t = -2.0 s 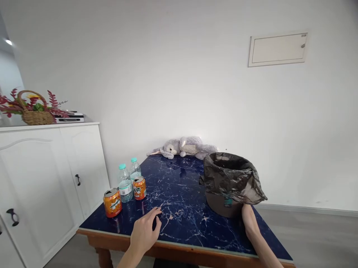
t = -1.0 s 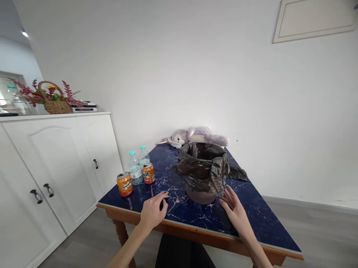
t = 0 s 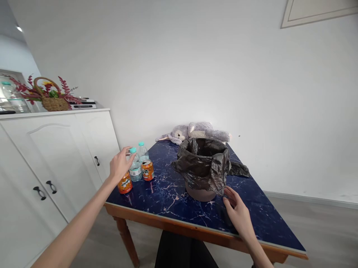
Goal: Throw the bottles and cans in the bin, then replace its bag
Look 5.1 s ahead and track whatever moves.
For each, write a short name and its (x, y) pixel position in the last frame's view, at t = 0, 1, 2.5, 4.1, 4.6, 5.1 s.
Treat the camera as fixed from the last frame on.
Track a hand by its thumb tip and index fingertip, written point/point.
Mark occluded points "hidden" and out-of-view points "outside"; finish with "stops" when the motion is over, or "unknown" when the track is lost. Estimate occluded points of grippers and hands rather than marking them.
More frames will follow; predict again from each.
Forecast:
clear bottle with teal cap: (135, 166) (202, 142) hidden hidden hidden hidden
clear bottle with teal cap: (143, 155) (143, 155) (172, 124) (211, 151) stops
orange soda can: (148, 170) (148, 170) (148, 170) (174, 125) (201, 149) (201, 149)
left hand: (135, 153)/(133, 148) (195, 139)/(188, 125) (160, 118)/(155, 108) (172, 124)/(164, 116) (201, 141)/(200, 132) (139, 167)/(133, 157)
right hand: (225, 196)/(226, 187) (237, 158)/(234, 151) (208, 140)/(203, 134) unknown

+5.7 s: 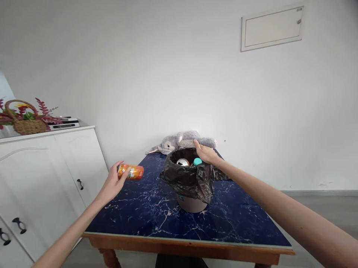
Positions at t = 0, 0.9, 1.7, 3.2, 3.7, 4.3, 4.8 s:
black bin bag: (189, 177) (189, 177) (191, 177) (188, 189) (186, 193) (184, 166) (181, 168)
orange soda can: (131, 172) (191, 163) (191, 163) (191, 163) (191, 163) hidden hidden
left hand: (128, 170)/(123, 162) (162, 157)/(159, 157) (171, 156)/(176, 162) (139, 191)/(128, 182) (159, 226)/(155, 202) (159, 151)/(161, 151) (138, 145)/(138, 152)
right hand: (193, 141)/(195, 145) (218, 160)/(212, 164) (205, 155)/(207, 154) (251, 172)/(247, 161) (235, 252)/(223, 208) (211, 143)/(202, 146) (219, 123)/(216, 138)

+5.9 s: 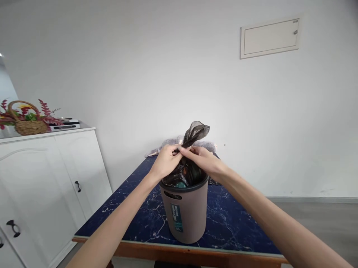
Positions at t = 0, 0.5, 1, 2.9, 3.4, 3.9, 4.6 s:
black bin bag: (185, 170) (182, 170) (179, 172) (181, 176) (181, 176) (177, 177) (176, 176)
left hand: (193, 151)/(192, 152) (161, 158)/(158, 155) (154, 168)/(157, 163) (180, 167)/(174, 161) (171, 164)/(175, 170) (172, 150)/(178, 159) (169, 152)/(171, 156)
right hand: (179, 151)/(180, 156) (196, 140)/(195, 144) (198, 141)/(198, 145) unknown

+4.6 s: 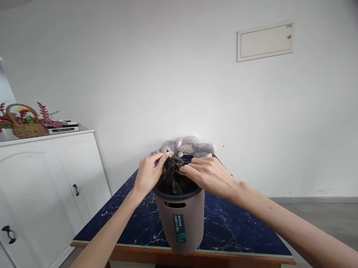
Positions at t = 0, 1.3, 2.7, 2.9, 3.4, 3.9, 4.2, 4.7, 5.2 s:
brown plastic bin: (181, 214) (181, 214) (176, 201) (167, 192) (156, 186) stops
black bin bag: (176, 179) (178, 185) (239, 145) (243, 170) (232, 186) (223, 193) stops
black bin bag: (206, 178) (206, 178) (206, 178) (206, 178) (206, 178) (206, 178) (206, 178) (199, 182) (172, 202)
left hand: (169, 154)/(171, 159) (157, 162)/(157, 172) (179, 198)/(170, 187) (173, 186)/(165, 179) (161, 179)/(155, 171) (147, 210)/(131, 192) (133, 204)/(132, 204) (136, 210)/(136, 210) (161, 228)/(156, 217)
right hand: (186, 170)/(185, 174) (189, 169)/(194, 173) (253, 124)/(257, 128) (246, 156)/(247, 156) (216, 186)/(215, 188) (236, 220)/(227, 213) (198, 212)/(193, 203) (191, 188)/(195, 182) (192, 229)/(186, 213)

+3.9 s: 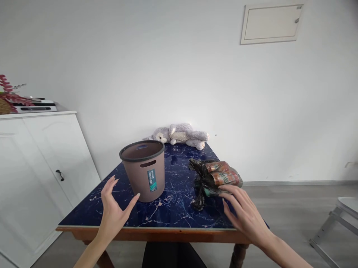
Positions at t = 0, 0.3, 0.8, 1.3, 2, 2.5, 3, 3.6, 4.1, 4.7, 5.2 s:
black bin bag: (206, 163) (206, 163) (192, 168) (177, 193) (214, 198) (194, 196) (186, 196) (177, 200) hidden (164, 235) (198, 236)
left hand: (137, 196)/(119, 179) (121, 191)/(121, 191) (126, 196)/(126, 196) (152, 213)/(147, 202) (190, 212)/(174, 180) (164, 188)/(170, 180) (144, 171)/(149, 170) (140, 183)/(156, 169) (148, 190)/(151, 204) (123, 236)/(133, 248) unknown
right hand: (225, 203)/(218, 197) (189, 197)/(184, 189) (182, 174)/(186, 169) (185, 213)/(178, 199) (193, 189)/(188, 191) (211, 171)/(210, 191) (208, 179)/(211, 164) (191, 201)/(191, 173) (196, 240)/(196, 240) outside/(200, 267) (246, 200)/(230, 188)

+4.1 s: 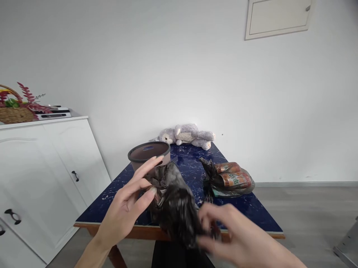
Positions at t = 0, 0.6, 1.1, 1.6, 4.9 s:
brown plastic bin: (149, 157) (149, 157) (149, 157) (149, 157) (152, 174)
black bin bag: (176, 207) (169, 226) (205, 233) (224, 218) hidden
left hand: (155, 188)/(159, 201) (134, 228)/(143, 240) unknown
right hand: (203, 237)/(203, 237) outside/(208, 264) (254, 200)/(237, 187) (266, 199)/(234, 158) unknown

